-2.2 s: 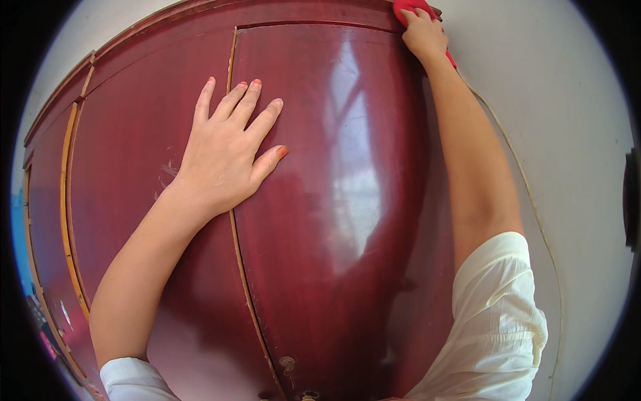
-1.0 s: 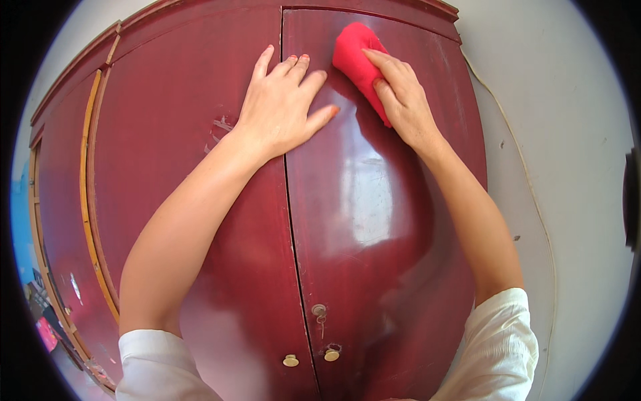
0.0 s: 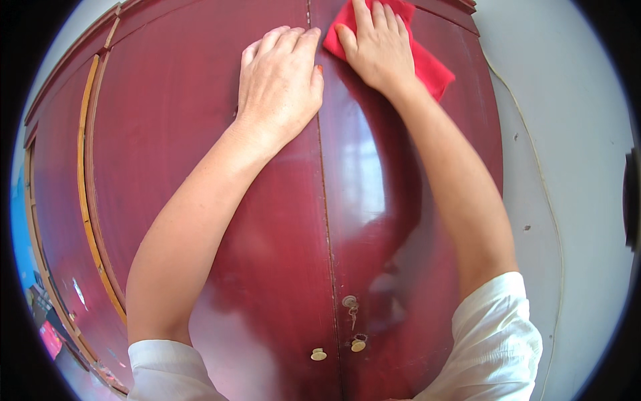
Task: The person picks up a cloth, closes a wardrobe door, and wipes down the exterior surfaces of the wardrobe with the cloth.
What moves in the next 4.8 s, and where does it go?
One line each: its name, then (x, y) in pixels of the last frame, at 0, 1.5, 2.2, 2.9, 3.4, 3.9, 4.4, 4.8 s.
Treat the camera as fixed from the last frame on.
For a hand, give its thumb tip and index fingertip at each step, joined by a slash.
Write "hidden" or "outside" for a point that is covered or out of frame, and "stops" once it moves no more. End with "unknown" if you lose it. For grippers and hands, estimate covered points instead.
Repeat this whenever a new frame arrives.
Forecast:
red cloth: (389, 48) (382, 199) (394, 37) (482, 65) (493, 223) (482, 251) (470, 239) (475, 179)
left hand: (315, 64)/(316, 30) (308, 185)/(328, 150) (342, 101)/(347, 75) (349, 108)/(350, 73) (446, 236)/(462, 209) (433, 264)/(442, 241) (409, 286)/(418, 260) (409, 284)/(414, 263)
right hand: (345, 25)/outside (342, 211)/(336, 164) (359, 17)/outside (470, 51)/(482, 45) (481, 218)/(503, 196) (466, 248)/(489, 221) (445, 250)/(465, 214) (455, 181)/(468, 143)

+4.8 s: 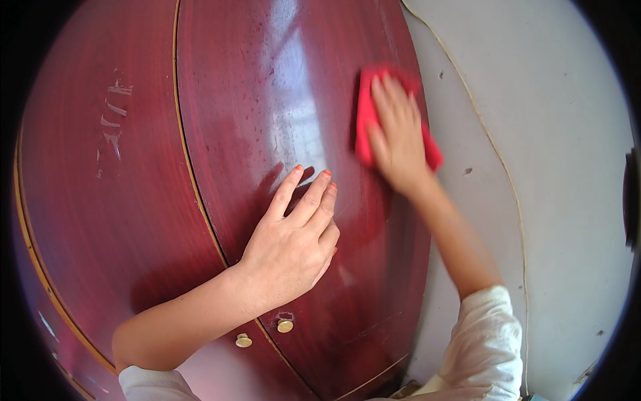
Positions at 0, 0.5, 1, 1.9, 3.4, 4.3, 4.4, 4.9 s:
red cloth: (394, 120) (370, 227) (374, 20) (265, 189) (310, 275) (395, 259) (391, 262) (370, 198)
left hand: (327, 250)/(326, 224) (325, 228)/(324, 209) (296, 228)/(294, 208) (189, 267)/(193, 239) (248, 302)/(256, 275) (290, 345)/(296, 320) (292, 347)/(298, 322) (313, 341)/(329, 312)
right hand: (370, 126)/(380, 82) (338, 252)/(319, 218) (333, 8)/outside (241, 229)/(221, 173) (274, 290)/(286, 248) (367, 256)/(398, 228) (361, 261)/(391, 233) (329, 210)/(343, 167)

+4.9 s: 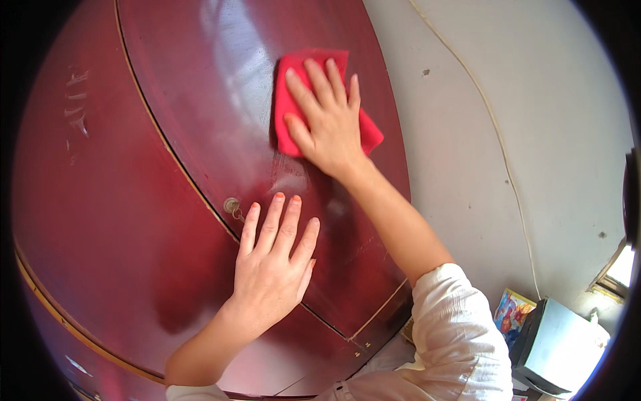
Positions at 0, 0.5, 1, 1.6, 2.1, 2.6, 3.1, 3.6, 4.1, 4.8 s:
red cloth: (322, 105) (377, 149) (370, 71) (364, 164) (404, 238) (385, 210) (400, 221) (370, 64) outside outside
left hand: (306, 261)/(311, 223) (341, 260)/(343, 214) (368, 228)/(363, 191) (377, 216)/(379, 191) (402, 272)/(409, 261) (394, 248)/(396, 226) (408, 258)/(415, 239) (358, 201)/(367, 159) (293, 86)/(297, 50) (297, 96)/(300, 54)
right hand: (286, 127)/(288, 84) (359, 141)/(376, 114) (347, 62)/(364, 38) (335, 178)/(350, 142) (393, 238)/(406, 226) (366, 214)/(378, 192) (392, 223)/(408, 210) (370, 48)/(378, 33) outside outside

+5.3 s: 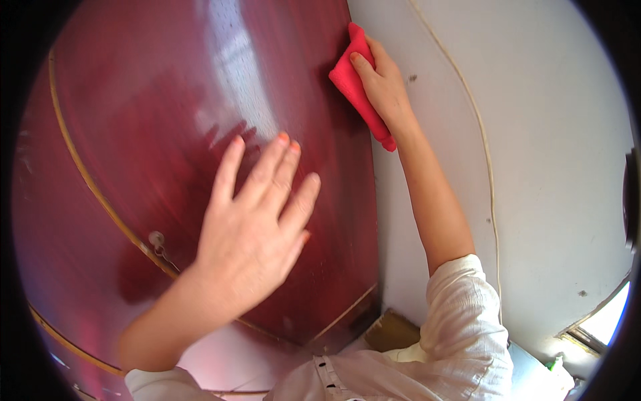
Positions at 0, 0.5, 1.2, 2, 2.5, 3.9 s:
red cloth: (360, 86) (374, 212) (380, 292) (371, 311) (362, 324) (358, 251)
left hand: (295, 238)/(309, 184) (355, 285)/(356, 261) (359, 313)/(360, 304) (357, 320)/(353, 307) (353, 325)/(346, 316) (332, 296)/(341, 284)
right hand: (355, 55)/(361, 37) (376, 201)/(377, 183) (378, 281)/(378, 274) (388, 292)/(381, 287) (382, 307)/(383, 304) (370, 233)/(387, 222)

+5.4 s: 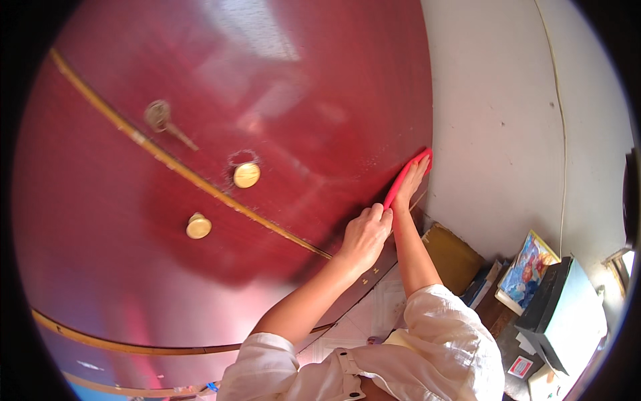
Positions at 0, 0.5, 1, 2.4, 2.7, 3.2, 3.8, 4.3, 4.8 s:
red cloth: (405, 175) (321, 171) (329, 210) (391, 184) (375, 191) (161, 323) (147, 286) (138, 279) (141, 277)
left hand: (379, 224)/(386, 211) (315, 267)/(317, 255) (322, 289)/(326, 283) (383, 265)/(392, 250) (363, 328)/(381, 316) (165, 348)/(157, 348) (164, 322)/(154, 312) (161, 311)/(146, 303) (162, 305)/(140, 297)
right hand: (414, 160)/(427, 154) (276, 155)/(287, 102) (284, 213)/(301, 169) (402, 161)/(417, 144) (426, 135)/(416, 114) (162, 289)/(158, 252) (131, 252)/(108, 235) (119, 254)/(92, 239) (125, 263)/(108, 224)

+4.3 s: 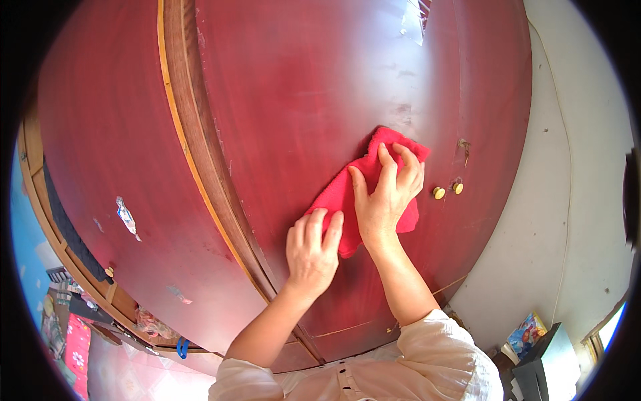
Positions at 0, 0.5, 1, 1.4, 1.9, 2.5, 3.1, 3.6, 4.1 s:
red cloth: (368, 193) (360, 195) (382, 152) (393, 71) outside outside outside outside (270, 109)
left hand: (330, 232)/(337, 215) (334, 228)/(329, 209) (367, 185)/(375, 139) (387, 96)/(395, 48) (387, 3)/outside outside outside (258, 25)/outside (290, 213)/(265, 162)
right hand: (355, 170)/(382, 145) (349, 178)/(396, 151) (386, 122)/(436, 106) (401, 33)/(447, 26) outside outside unknown

